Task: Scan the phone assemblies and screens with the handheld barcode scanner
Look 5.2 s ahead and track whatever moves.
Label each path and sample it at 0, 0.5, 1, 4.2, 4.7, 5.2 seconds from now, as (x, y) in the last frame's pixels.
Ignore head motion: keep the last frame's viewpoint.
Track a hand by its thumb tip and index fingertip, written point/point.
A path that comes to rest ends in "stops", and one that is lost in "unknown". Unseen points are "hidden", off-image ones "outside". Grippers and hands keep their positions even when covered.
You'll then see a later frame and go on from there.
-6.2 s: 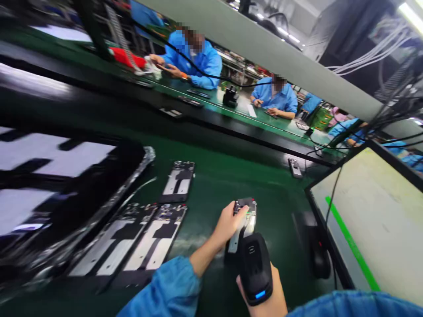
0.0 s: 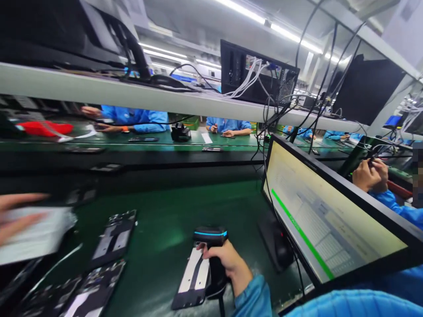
black handheld barcode scanner: (212, 248) (211, 250) (223, 234) hidden hidden hidden
black phone assembly: (193, 276) (182, 274) (195, 269) (226, 180) stops
black phone assembly: hidden hidden hidden (183, 224) (190, 241) (198, 260)
flat white phone battery: (127, 248) (190, 221) (206, 267) hidden hidden hidden
right hand: (201, 258)/(205, 255) (205, 259)/(205, 254) (215, 235)/(212, 227) unknown

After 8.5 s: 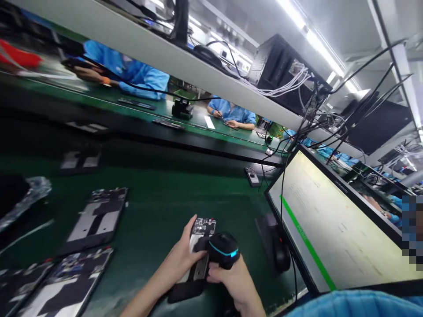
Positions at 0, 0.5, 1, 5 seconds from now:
black handheld barcode scanner: hidden hidden (215, 238) (207, 274)
black phone assembly: (195, 258) (192, 264) (189, 272) (217, 164)
left hand: (204, 241)/(195, 213) (35, 222)/(54, 212) outside (202, 223)/(197, 221)

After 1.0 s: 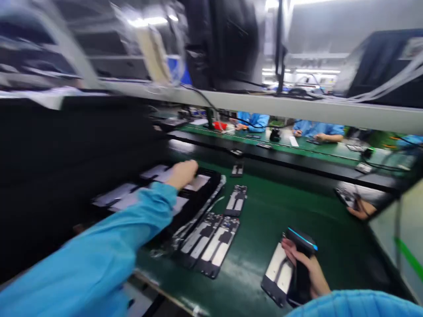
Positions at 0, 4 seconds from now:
black handheld barcode scanner: (301, 254) (294, 285)
black phone assembly: (280, 272) (303, 180)
left hand: (196, 170)/(196, 168) (289, 232)/(286, 229)
right hand: (296, 252)/(293, 249) (285, 297)/(285, 289)

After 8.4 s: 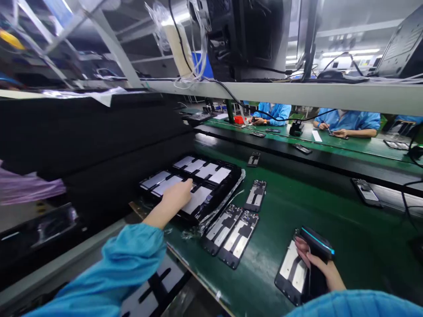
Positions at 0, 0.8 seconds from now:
flat white phone battery: (183, 190) (287, 221)
left hand: (185, 193)/(188, 187) (288, 219)/(288, 209)

